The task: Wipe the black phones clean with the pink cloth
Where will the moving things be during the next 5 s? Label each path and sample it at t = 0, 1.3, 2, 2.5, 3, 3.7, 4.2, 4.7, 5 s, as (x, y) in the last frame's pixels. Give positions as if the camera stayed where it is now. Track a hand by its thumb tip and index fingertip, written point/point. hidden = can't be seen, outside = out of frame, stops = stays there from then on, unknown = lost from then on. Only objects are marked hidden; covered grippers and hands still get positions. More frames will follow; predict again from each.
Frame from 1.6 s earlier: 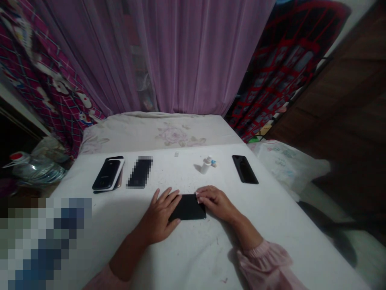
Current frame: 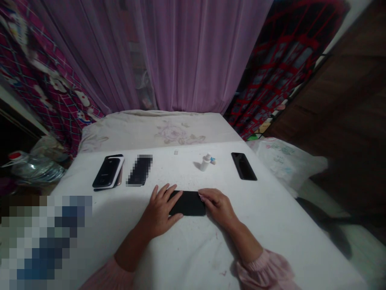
black phone: (186, 203) (186, 202) (186, 201) (187, 201) (187, 199) (186, 186) (190, 189) stops
pink cloth: (200, 194) (199, 193) (200, 198) (200, 193) (199, 189) (201, 189) (202, 181) (204, 188) (202, 181)
left hand: (180, 213)/(182, 193) (180, 211)/(181, 192) (181, 211)/(181, 192) (181, 211)/(181, 191) (181, 209)/(181, 189) (181, 195)/(180, 178) (186, 199)/(184, 181) stops
right hand: (203, 198)/(197, 194) (201, 195)/(196, 193) (202, 199)/(197, 199) (201, 194)/(197, 194) (200, 191)/(196, 190) (201, 189)/(197, 190) (203, 182)/(199, 180) (204, 188)/(200, 188) (204, 182)/(199, 181)

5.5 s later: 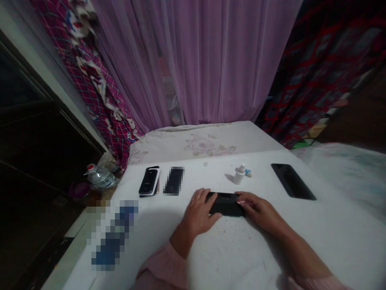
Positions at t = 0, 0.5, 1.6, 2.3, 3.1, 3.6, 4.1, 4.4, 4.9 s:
pink cloth: (241, 202) (237, 197) (237, 198) (239, 202) (239, 203) (235, 192) (238, 199) (234, 192) (238, 203)
right hand: (239, 203)/(236, 202) (238, 199)/(233, 199) (237, 199)/(233, 198) (239, 204)/(236, 204) (240, 204)/(236, 205) (235, 194)/(231, 192) (239, 201)/(235, 201) (235, 192)/(231, 191) (240, 204)/(235, 204)

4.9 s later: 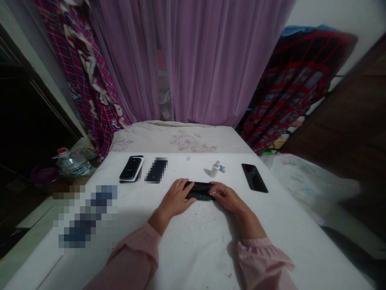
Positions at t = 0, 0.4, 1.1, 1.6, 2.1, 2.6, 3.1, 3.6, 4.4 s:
pink cloth: (212, 193) (209, 185) (209, 192) (206, 184) (208, 192) (205, 184) (206, 187) (206, 186) (207, 189)
right hand: (213, 193)/(210, 193) (210, 185)/(206, 184) (211, 191)/(207, 192) (207, 183)/(203, 183) (208, 191)/(205, 191) (206, 183)/(202, 182) (206, 187)/(203, 187) (205, 186)/(202, 186) (206, 189)/(203, 189)

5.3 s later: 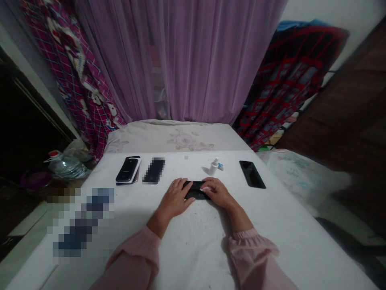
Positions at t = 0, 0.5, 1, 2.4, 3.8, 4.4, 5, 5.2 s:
pink cloth: (204, 188) (202, 182) (200, 186) (196, 189) (195, 184) (198, 190) (197, 183) (198, 185)
left hand: (194, 198)/(192, 183) (193, 198)/(189, 179) (192, 198)/(185, 180) stops
right hand: (204, 189)/(201, 188) (202, 182)/(199, 183) (201, 186)/(198, 187) (197, 189)/(193, 189) (196, 184)/(193, 184) (198, 189)/(195, 189) (198, 183)/(195, 182) (199, 186)/(195, 185)

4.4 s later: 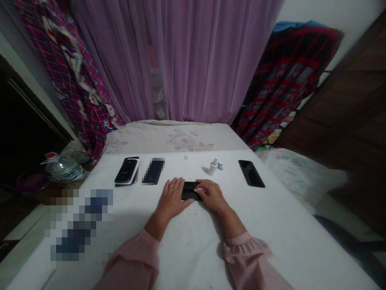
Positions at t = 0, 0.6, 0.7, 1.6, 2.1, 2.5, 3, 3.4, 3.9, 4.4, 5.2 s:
pink cloth: (198, 190) (197, 183) (198, 185) (203, 182) (204, 186) (205, 182) (207, 190) (205, 183) (209, 189) (209, 183) (207, 184)
right hand: (198, 190)/(194, 190) (198, 183)/(195, 182) (199, 186)/(195, 185) (203, 182)/(199, 182) (204, 186)/(200, 187) (204, 182)/(201, 182) (206, 190)/(203, 190) (206, 182)/(202, 183) (208, 188)/(205, 189) (208, 183)/(205, 183) (207, 184)/(204, 184)

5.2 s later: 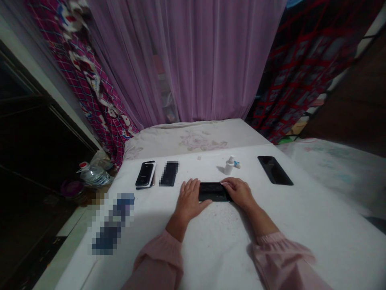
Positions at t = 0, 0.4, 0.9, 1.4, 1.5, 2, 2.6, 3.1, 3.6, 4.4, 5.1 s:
pink cloth: (224, 184) (227, 189) (226, 184) (225, 184) (226, 185) (226, 187) (225, 185) (213, 184) (187, 177) (193, 186) (194, 185)
left hand: (211, 200)/(201, 181) (209, 199)/(201, 181) (209, 199)/(200, 181) (209, 199)/(200, 182) (209, 199)/(201, 182) (209, 199)/(200, 181) (209, 199)/(200, 181) (209, 190)/(209, 181) (182, 173)/(182, 173) (196, 186)/(198, 185) (197, 186)/(196, 181)
right hand: (224, 184)/(221, 184) (226, 189)/(223, 189) (225, 184)/(221, 185) (225, 184)/(221, 184) (225, 186)/(222, 186) (225, 186)/(221, 187) (225, 183)/(222, 184) (216, 181)/(214, 182) (210, 193)/(209, 181) (211, 199)/(210, 186) (211, 198)/(209, 183)

